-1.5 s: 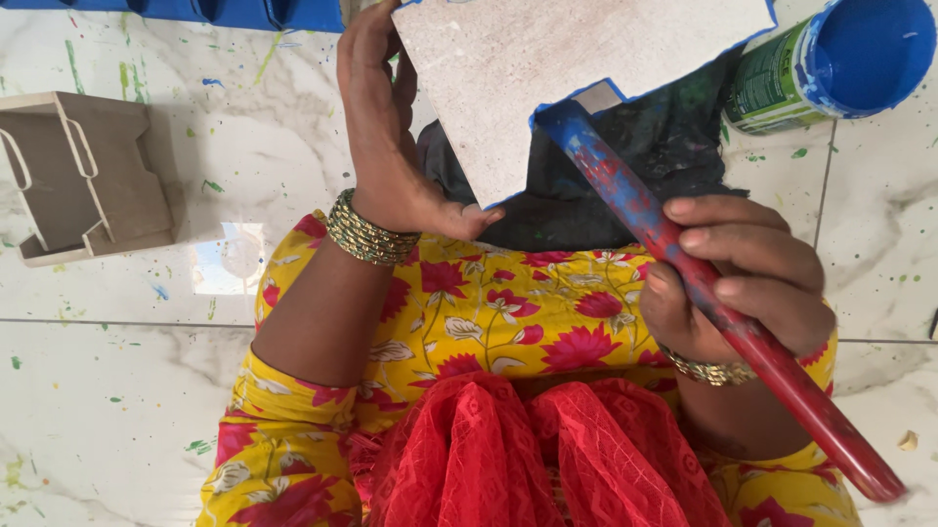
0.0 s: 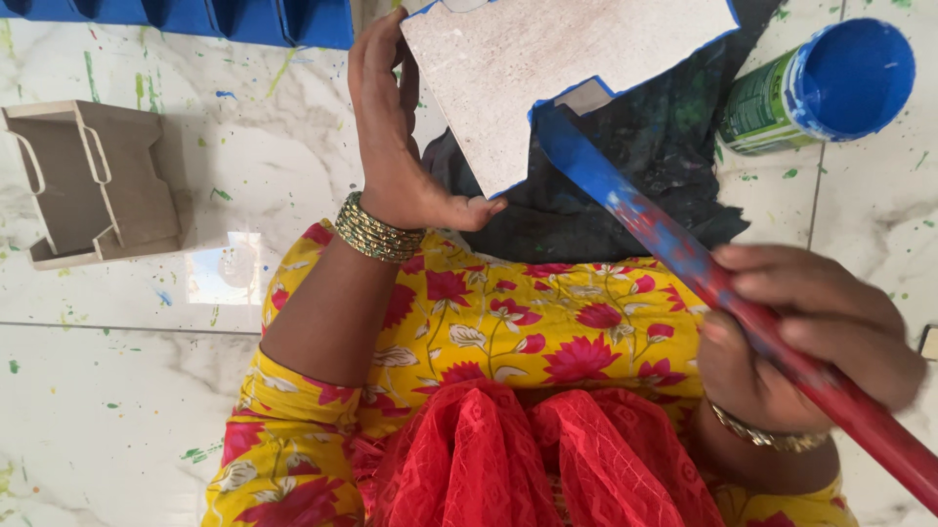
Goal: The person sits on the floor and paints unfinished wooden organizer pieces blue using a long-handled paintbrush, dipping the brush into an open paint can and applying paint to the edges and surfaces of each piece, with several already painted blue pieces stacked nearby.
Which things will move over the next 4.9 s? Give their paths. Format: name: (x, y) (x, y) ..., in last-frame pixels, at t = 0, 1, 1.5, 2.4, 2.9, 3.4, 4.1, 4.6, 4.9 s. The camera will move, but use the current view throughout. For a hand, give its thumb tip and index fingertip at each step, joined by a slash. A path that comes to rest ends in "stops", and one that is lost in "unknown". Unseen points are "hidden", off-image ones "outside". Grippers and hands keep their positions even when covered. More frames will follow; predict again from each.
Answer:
partly painted wooden organizer: (557, 59) (566, 31) (562, 31) (563, 29) (558, 26) (559, 35) (554, 35) (561, 42) (555, 31)
red long-handled paintbrush: (740, 307) (656, 233) (684, 279) (697, 272) (721, 283) (677, 254) (684, 273) (649, 265) (693, 321)
left hand: (498, 201)/(389, 34) (505, 190)/(410, 18) (500, 189)/(406, 20) (498, 190)/(402, 18) (496, 186)/(401, 11) (500, 192)/(405, 21) (497, 188)/(402, 18) (493, 199)/(405, 23) (489, 192)/(398, 16)
right hand: (710, 319)/(809, 321) (648, 257)/(658, 268) (687, 312)/(702, 324) (689, 290)/(706, 307) (705, 304)/(726, 322) (680, 283)/(690, 292) (689, 301)/(703, 309) (643, 294)/(656, 306) (685, 366)/(705, 366)

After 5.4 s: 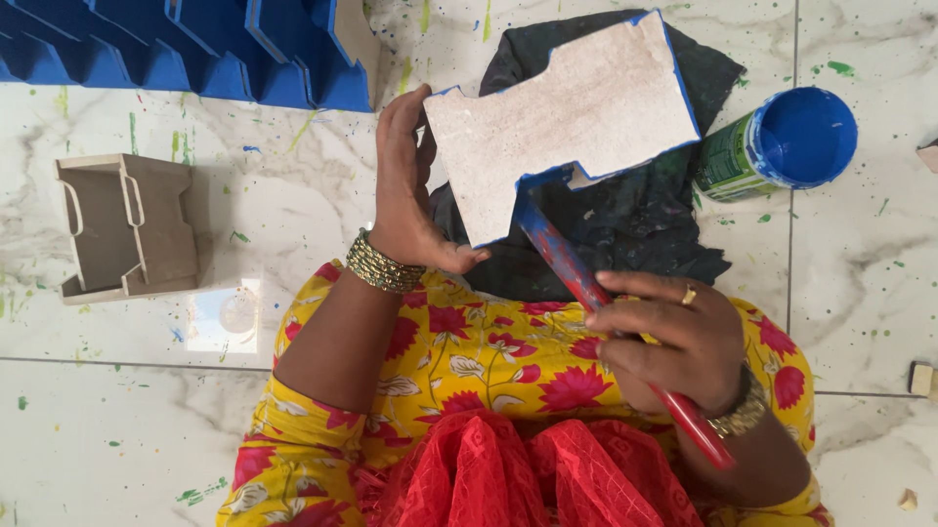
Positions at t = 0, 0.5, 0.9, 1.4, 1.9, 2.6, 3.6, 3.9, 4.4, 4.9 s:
partly painted wooden organizer: (554, 119) (543, 107) (555, 120) (510, 81) (503, 90) (517, 124) (523, 121) (523, 117) (527, 100) (534, 95)
red long-handled paintbrush: (613, 315) (682, 374) (621, 298) (792, 314) (888, 212) (909, 198) (922, 215) (919, 212) (916, 192) (756, 177)
left hand: (484, 255)/(420, 97) (480, 242)/(410, 91) (487, 252)/(421, 97) (472, 205)/(390, 72) (472, 200)/(394, 80) (487, 216)/(421, 91) (491, 219)/(421, 90) (490, 217)/(420, 90) (487, 209)/(416, 84) (494, 208)/(421, 82)
right hand: (600, 338)/(611, 346) (701, 434)/(713, 423) (615, 315)/(629, 328) (802, 355)/(817, 362) (894, 225)/(904, 211) (913, 207)/outside outside (931, 219)/outside outside (821, 215)/(850, 191)

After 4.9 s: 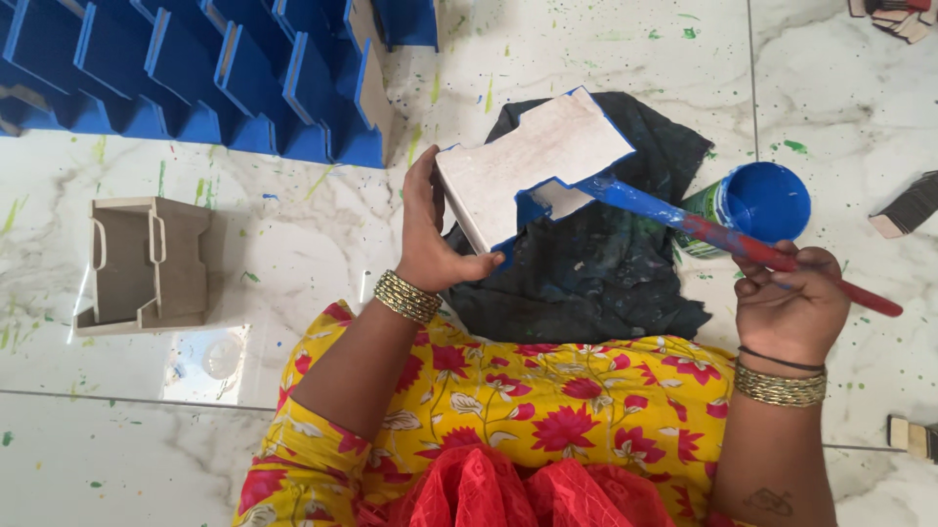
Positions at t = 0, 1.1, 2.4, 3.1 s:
partly painted wooden organizer: (531, 164) (549, 180) (522, 215) (509, 231)
red long-handled paintbrush: (725, 240) (654, 306) (697, 309) (728, 288)
left hand: (494, 259)/(433, 149) (505, 283)/(439, 161) (499, 294)/(441, 185) (498, 295)/(459, 203)
right hand: (784, 275)/(807, 255) (651, 313)/(666, 331) (699, 332)/(730, 349) (749, 338)/(770, 344)

